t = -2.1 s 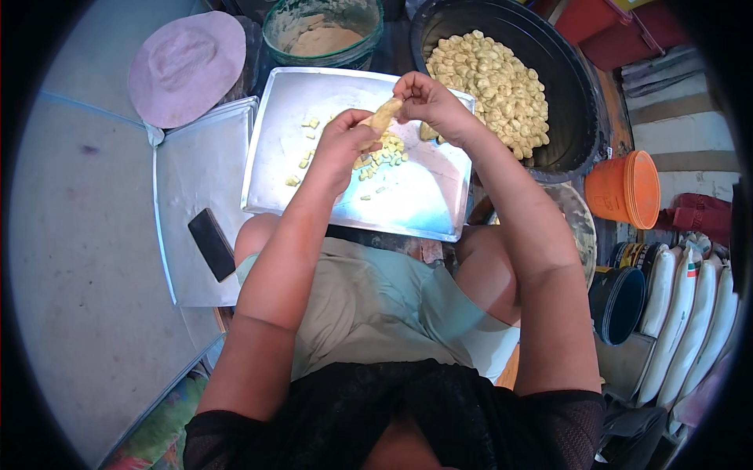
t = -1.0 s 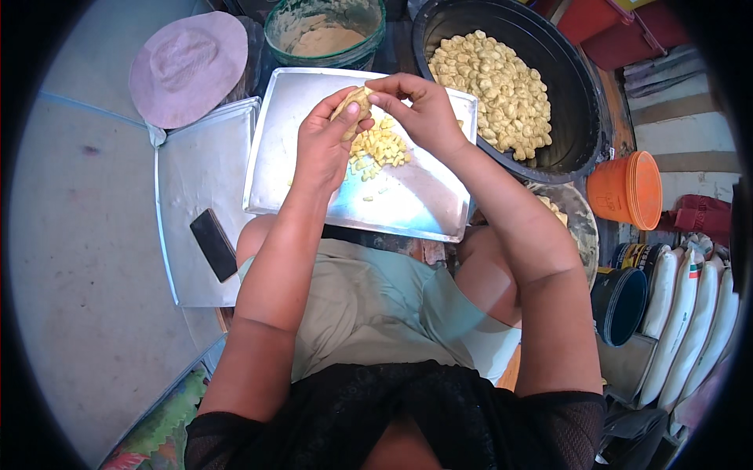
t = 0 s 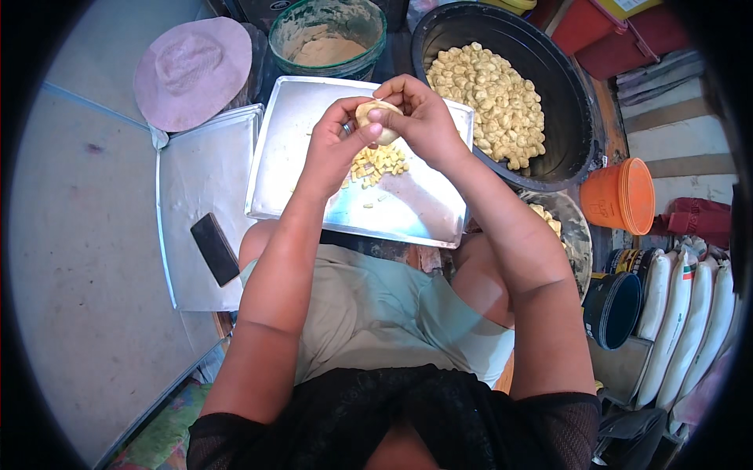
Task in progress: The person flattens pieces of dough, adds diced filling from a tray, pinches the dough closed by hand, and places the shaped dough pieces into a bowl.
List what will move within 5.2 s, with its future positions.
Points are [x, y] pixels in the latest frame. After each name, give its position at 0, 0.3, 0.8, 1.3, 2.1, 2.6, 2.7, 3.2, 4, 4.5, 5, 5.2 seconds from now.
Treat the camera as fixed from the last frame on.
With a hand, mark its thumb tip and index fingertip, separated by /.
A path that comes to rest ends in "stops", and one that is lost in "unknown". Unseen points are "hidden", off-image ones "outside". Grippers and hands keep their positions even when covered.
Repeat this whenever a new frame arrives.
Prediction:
pale yellow dough piece: hidden hidden hidden [429, 139] [340, 112] [340, 114] [344, 116] [366, 119] [386, 137] hidden hidden hidden
pale yellow dough piece: [444, 134] [444, 134] [444, 134] [444, 134] [444, 134] [444, 134] [444, 134] [444, 134] [444, 134] [444, 134] [375, 122] [346, 110]
left hand: [374, 122]/[374, 104] [361, 124]/[360, 108] [380, 126]/[377, 125] [370, 116]/[372, 112] [334, 107]/[335, 94] [332, 110]/[340, 96] [337, 110]/[343, 98] [361, 115]/[362, 100] [376, 123]/[375, 118] [367, 120]/[366, 117] [375, 121]/[376, 111] [342, 113]/[339, 97]
right hand: [373, 120]/[373, 99] [368, 132]/[363, 109] [389, 124]/[382, 118] [437, 154]/[434, 128] [410, 167]/[401, 161] [394, 153]/[396, 150] [389, 132]/[390, 132] [374, 116]/[377, 103] [374, 121]/[377, 110] [461, 103]/[460, 94] [380, 135]/[377, 103] [403, 126]/[401, 121]

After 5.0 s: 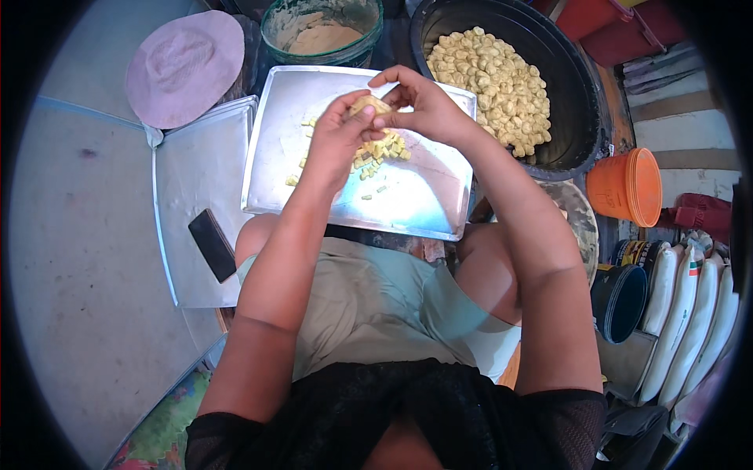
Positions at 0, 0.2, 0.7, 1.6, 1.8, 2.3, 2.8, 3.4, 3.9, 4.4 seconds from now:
pale yellow dough piece: [369, 110] [338, 99] [331, 96] [347, 103] [338, 98] [366, 101] [382, 104] hidden hidden hidden
left hand: [372, 109]/[374, 98] [337, 101]/[334, 85] [331, 95]/[329, 86] [347, 106]/[346, 87] [339, 102]/[340, 81] [354, 109]/[351, 80] [358, 110]/[371, 127] [557, 195]/[543, 182] [544, 244]/[533, 227] [548, 239]/[538, 225]
right hand: [378, 123]/[374, 90] [404, 114]/[401, 108] [397, 136]/[392, 129] [372, 96]/[374, 88] [358, 112]/[357, 96] [356, 101]/[357, 86] [376, 83]/[381, 95] [564, 202]/[566, 192] [474, 257]/[490, 247] [486, 229]/[503, 207]

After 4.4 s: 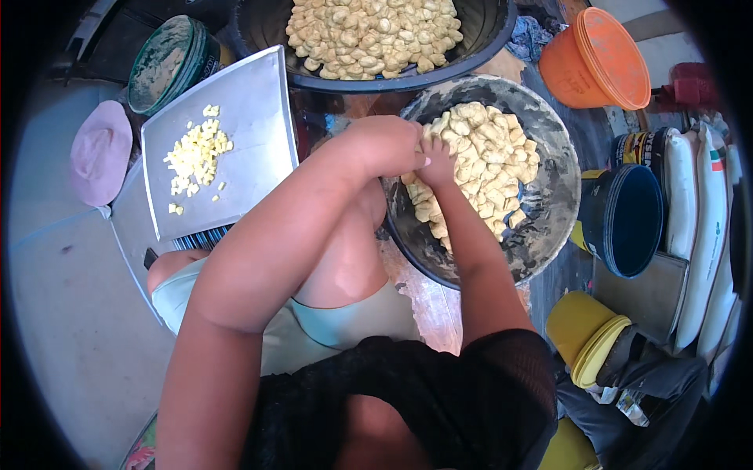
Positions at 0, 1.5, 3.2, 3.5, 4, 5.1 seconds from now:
clump of dough pieces: hidden hidden hidden [419, 199] [196, 156] [179, 155]
left hand: [424, 162]/[407, 148] [431, 174]/[416, 159] [432, 173]/[421, 155] [421, 160]/[414, 147] [265, 130]/[283, 86] [151, 177]/[151, 158]
right hand: [412, 167]/[423, 135] [414, 171]/[422, 143] [432, 219]/[420, 195] [455, 204]/[462, 186] [304, 98]/[303, 47] [230, 104]/[231, 98]

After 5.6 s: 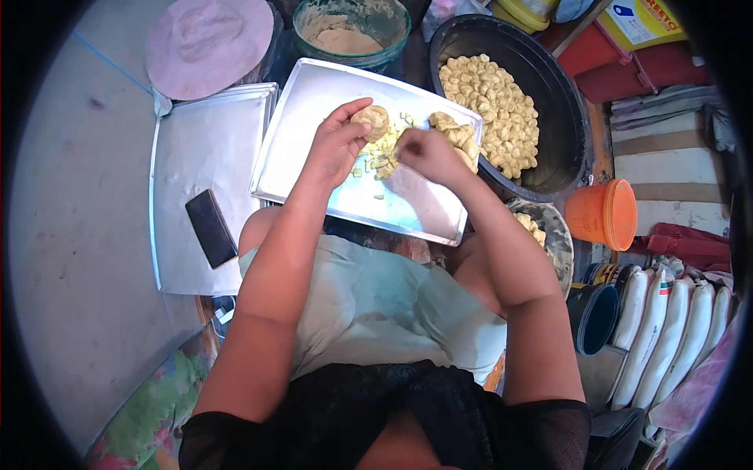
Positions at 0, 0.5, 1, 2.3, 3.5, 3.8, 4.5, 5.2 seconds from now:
pale yellow dough piece: [371, 122] [382, 120] [402, 129] hidden hidden hidden hidden hidden
pale yellow dough piece: hidden hidden hidden [345, 115] [313, 102] [326, 105] [351, 105] [449, 76]
left hand: [368, 124]/[371, 105] [380, 128]/[378, 101] [382, 122]/[385, 116] [349, 106]/[345, 103] [313, 99]/[304, 92] [324, 101]/[323, 90] [348, 104]/[355, 94] [366, 113]/[367, 104]
right hand: [401, 158]/[401, 154] [390, 139]/[390, 121] [399, 137]/[398, 113] [389, 179]/[384, 173] [366, 156]/[358, 152] [357, 160]/[353, 155] [368, 112]/[365, 99] [446, 83]/[451, 58]

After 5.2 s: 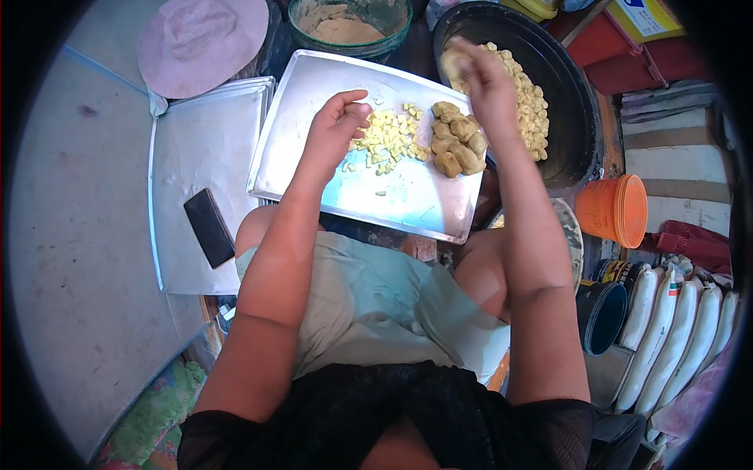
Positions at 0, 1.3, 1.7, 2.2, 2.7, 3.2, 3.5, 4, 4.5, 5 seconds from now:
pale yellow dough piece: hidden [331, 102] [362, 102] [371, 106] [506, 43] hidden hidden hidden hidden hidden
pale yellow dough piece: hidden hidden hidden hidden [463, 128] [475, 108] [385, 118] [360, 114] [358, 107] [425, 97]
left hand: [365, 106]/[367, 96] [326, 103]/[328, 81] [354, 98]/[364, 90] [371, 105]/[374, 87] [361, 102]/[369, 105] [370, 105]/[376, 107] [374, 110]/[384, 103] [355, 111]/[358, 89] [353, 104]/[357, 89] [328, 89]/[334, 79]
right hand: [451, 72]/[456, 46] [373, 167]/[367, 162] [385, 95]/[389, 83] [373, 131]/[375, 103] [492, 77]/[508, 60] [477, 102]/[477, 92] [407, 112]/[404, 106] [414, 123]/[410, 116] [373, 117]/[372, 103] [418, 92]/[426, 75]

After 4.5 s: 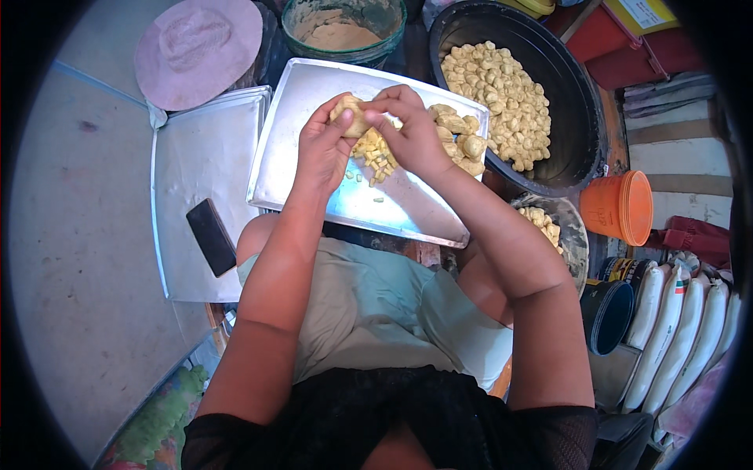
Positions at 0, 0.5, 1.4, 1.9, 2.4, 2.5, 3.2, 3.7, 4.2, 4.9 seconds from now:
pale yellow dough piece: [351, 115] [416, 102] hidden hidden hidden hidden hidden hidden hidden hidden
pale yellow dough piece: hidden hidden [447, 102] [344, 118] [335, 114] [337, 114] [341, 114] [362, 121] [360, 119] [407, 105]
pale yellow dough piece: hidden hidden [460, 95] [435, 81] [462, 122] [462, 122] [462, 122] [462, 122] [462, 122] hidden
small yellow filling cube: hidden hidden hidden hidden hidden hidden [390, 125] [387, 97] hidden hidden
left hand: [346, 112]/[350, 96] [319, 98]/[327, 87] [378, 120]/[379, 108] [353, 119]/[349, 104] [327, 114]/[330, 93] [330, 112]/[330, 95] [334, 109]/[335, 98] [351, 125]/[360, 102] [352, 110]/[361, 97] [328, 99]/[359, 102]
right hand: [367, 124]/[365, 110] [410, 96]/[418, 79] [468, 89]/[462, 85] [432, 88]/[430, 74] [401, 130]/[395, 121] [396, 134]/[392, 125] [390, 127]/[382, 120] [384, 101]/[382, 92] [370, 118]/[369, 107] [398, 93]/[403, 83]

